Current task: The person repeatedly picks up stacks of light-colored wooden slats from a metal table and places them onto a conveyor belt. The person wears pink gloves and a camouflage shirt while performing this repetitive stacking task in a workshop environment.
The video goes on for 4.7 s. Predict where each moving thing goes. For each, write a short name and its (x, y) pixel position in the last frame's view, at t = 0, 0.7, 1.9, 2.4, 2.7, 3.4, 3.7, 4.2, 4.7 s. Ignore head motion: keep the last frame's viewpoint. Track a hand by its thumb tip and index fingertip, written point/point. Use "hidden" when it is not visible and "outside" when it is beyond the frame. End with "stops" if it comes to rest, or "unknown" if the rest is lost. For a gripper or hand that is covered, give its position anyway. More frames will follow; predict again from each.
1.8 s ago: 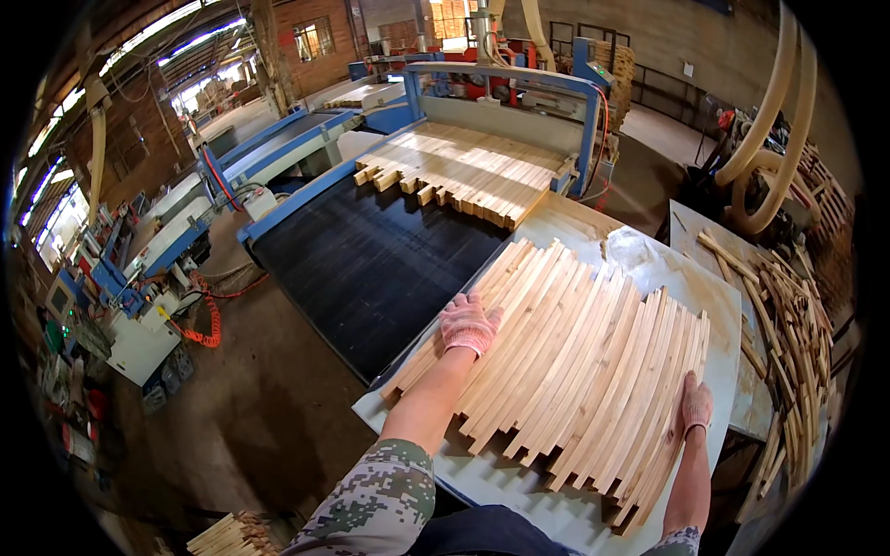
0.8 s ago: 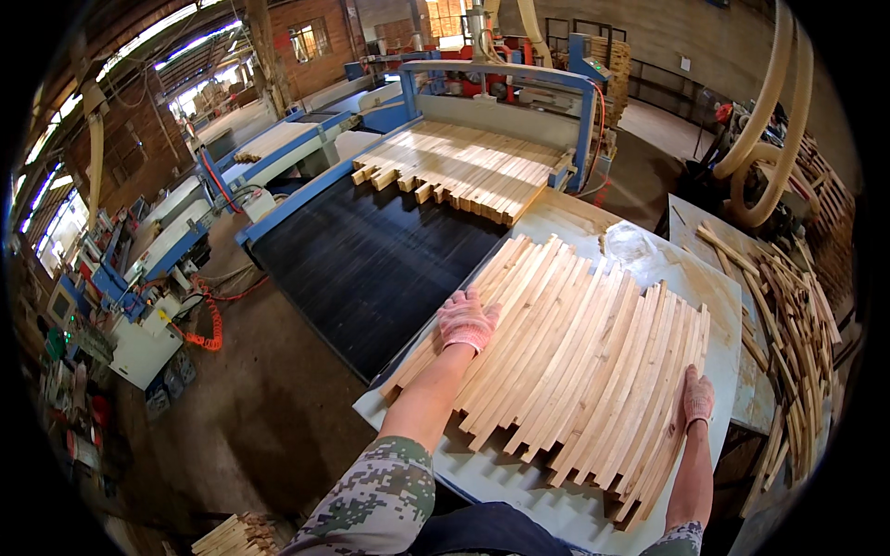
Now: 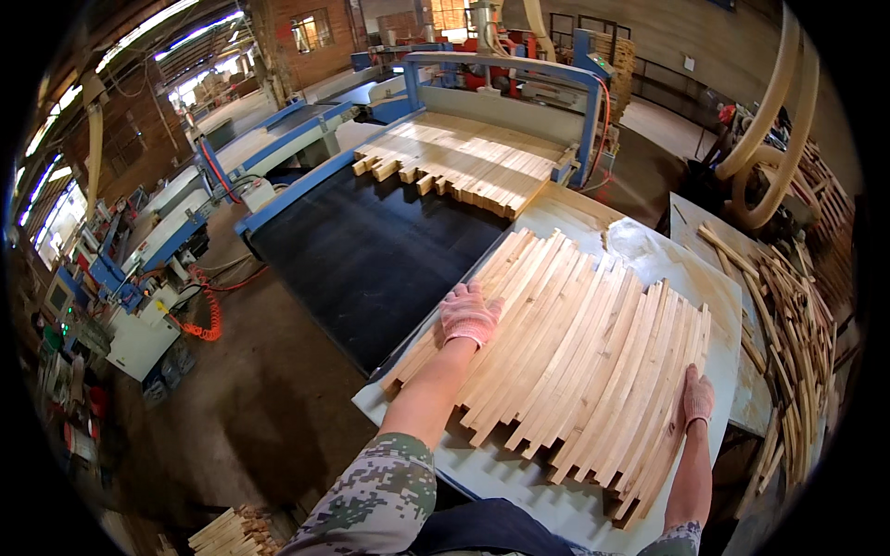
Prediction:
wide batch of wooden slats: (567, 357) (568, 358) (584, 357) (583, 357) (573, 359) (588, 355) (593, 359) (596, 355) (575, 342)
right hand: (694, 365)/(697, 383) (691, 366)/(695, 384) (688, 365)/(692, 383) (689, 364)/(692, 383) (689, 363)/(692, 383) (688, 363)/(690, 383) (686, 364)/(688, 383) (680, 388)/(677, 407) (672, 392)/(673, 414)

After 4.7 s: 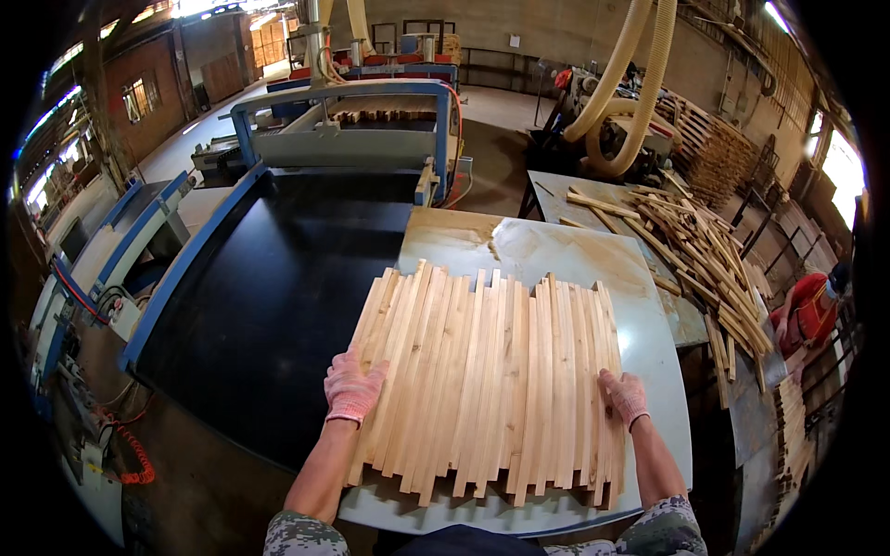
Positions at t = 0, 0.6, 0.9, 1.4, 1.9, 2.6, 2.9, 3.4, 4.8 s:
wide batch of wooden slats: (487, 382) (495, 377) (509, 369) (549, 331) (673, 340) hidden hidden hidden hidden
left hand: (385, 368)/(352, 348) (392, 372)/(349, 356) (433, 354)/(390, 343) (427, 329)/(403, 314) (682, 386)/(679, 380) (730, 467)/(721, 467) (741, 456)/(732, 457) (764, 426)/(755, 427) (748, 419)/(744, 423)
right hand: (603, 372)/(613, 387) (568, 354)/(578, 362) (555, 339)/(553, 342) (580, 374)/(575, 368) (701, 433)/(692, 434) (676, 529)/(666, 537) (693, 517)/(686, 526) (754, 447)/(747, 453) (800, 408)/(806, 409)

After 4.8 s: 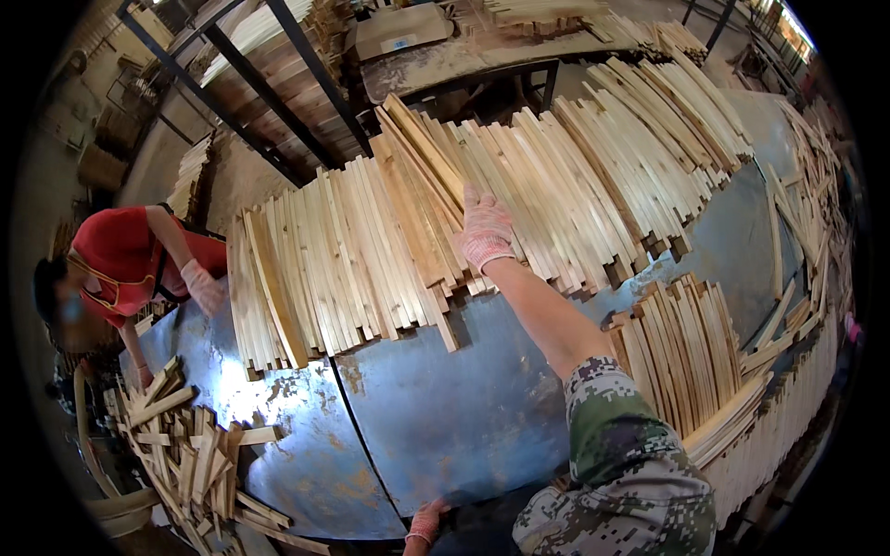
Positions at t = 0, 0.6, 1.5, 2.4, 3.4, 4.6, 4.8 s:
thin bunch of wooden slats: (428, 156) (462, 305) (694, 459) (701, 427) (701, 427) hidden hidden
small bundle of yellowish slats: (421, 211) (421, 211) (421, 211) (421, 211) (445, 242) (446, 325) (437, 376)
left hand: (438, 501)/(444, 505) (423, 430)/(427, 422) (657, 464)/(661, 427) (447, 317)/(418, 306) (444, 329)/(422, 314) (462, 362)/(446, 363) (464, 411)/(441, 407)
right hand: (460, 233)/(474, 186) (459, 377)/(463, 358) (669, 474)/(679, 467) (521, 312)/(537, 280) (478, 292)/(499, 271) (471, 336)/(479, 321) (472, 379)/(478, 358)

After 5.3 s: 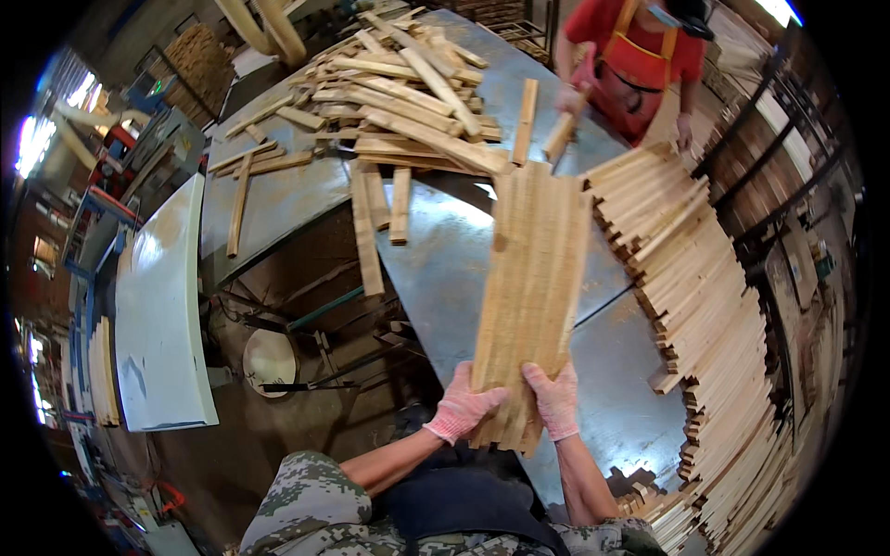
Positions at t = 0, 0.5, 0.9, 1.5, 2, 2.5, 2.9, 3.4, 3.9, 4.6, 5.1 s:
small bundle of yellowish slats: (528, 306) (312, 320) (355, 308) (371, 301) (385, 328) stops
left hand: (507, 392)/(482, 368) (342, 382)/(333, 376) (370, 345)/(369, 345) (392, 353)/(395, 351) (383, 396)/(375, 400) (555, 388)/(549, 377) (640, 318)/(629, 299) (651, 333)/(641, 309) (646, 336)/(638, 316) (650, 311)/(634, 287) (659, 314)/(645, 280)
right hand: (527, 367)/(545, 343) (337, 356)/(368, 334) (374, 323)/(401, 316) (381, 352)/(392, 345) (434, 422)/(441, 420) (653, 420)/(673, 428) (681, 405)/(692, 409) (683, 406)/(681, 413) stops

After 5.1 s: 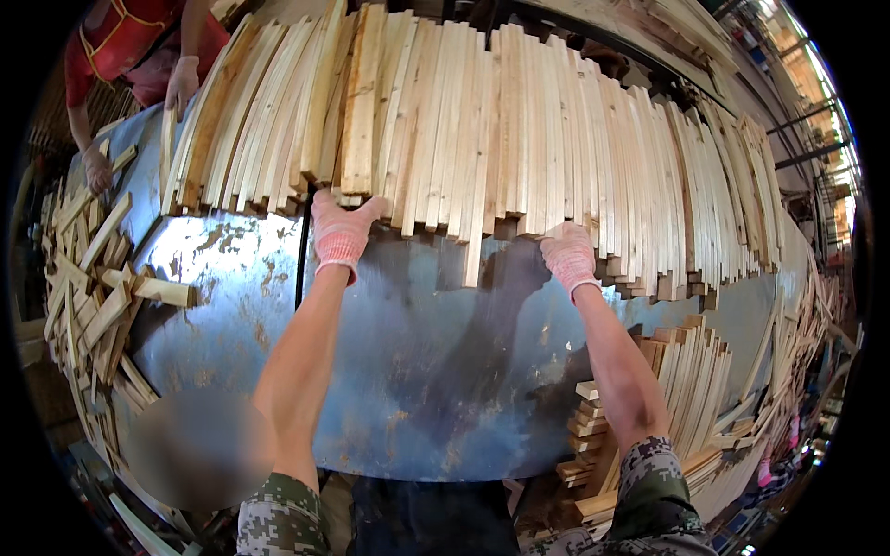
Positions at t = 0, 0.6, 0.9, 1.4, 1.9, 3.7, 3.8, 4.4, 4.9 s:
batch of slats with one thick slat: (452, 128) (441, 295) (416, 394) (409, 436) (421, 420) outside outside outside outside
left hand: (379, 203)/(329, 192) (347, 393)/(317, 376) (342, 475)/(323, 462) (314, 383)/(292, 354) (324, 412)/(295, 376) outside outside outside outside
right hand: (547, 239)/(558, 238) (524, 411)/(526, 399) (503, 487)/(507, 475) (510, 448)/(548, 421) (516, 424)/(546, 399) outside/(314, 554) outside outside outside

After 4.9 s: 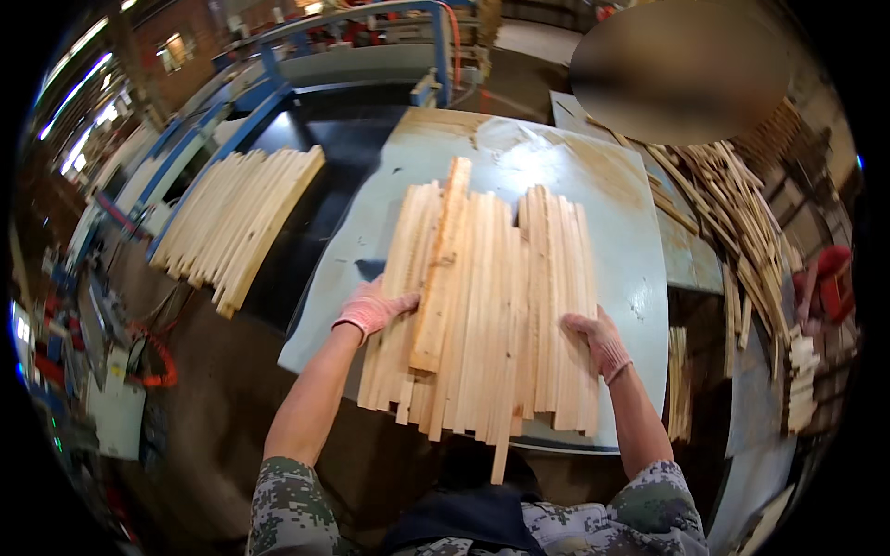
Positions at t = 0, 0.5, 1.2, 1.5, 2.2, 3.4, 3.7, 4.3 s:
batch of slats with one thick slat: (484, 306) (466, 273) (461, 275) (446, 274) (423, 261) (322, 239) (322, 239) (302, 230)
left hand: (420, 304)/(395, 280) (397, 259)/(376, 244) (355, 282)/(361, 280) (348, 291)/(357, 268) (325, 304)/(322, 266) (225, 281)/(237, 270) (205, 262)/(217, 259) (164, 230)/(150, 219)
right hand: (569, 319)/(572, 304) (525, 274)/(552, 272) (462, 390)/(512, 377) (430, 404)/(454, 388) (363, 346)/(369, 297) (338, 255)/(364, 227) (405, 265)/(418, 240) (340, 245)/(359, 229)

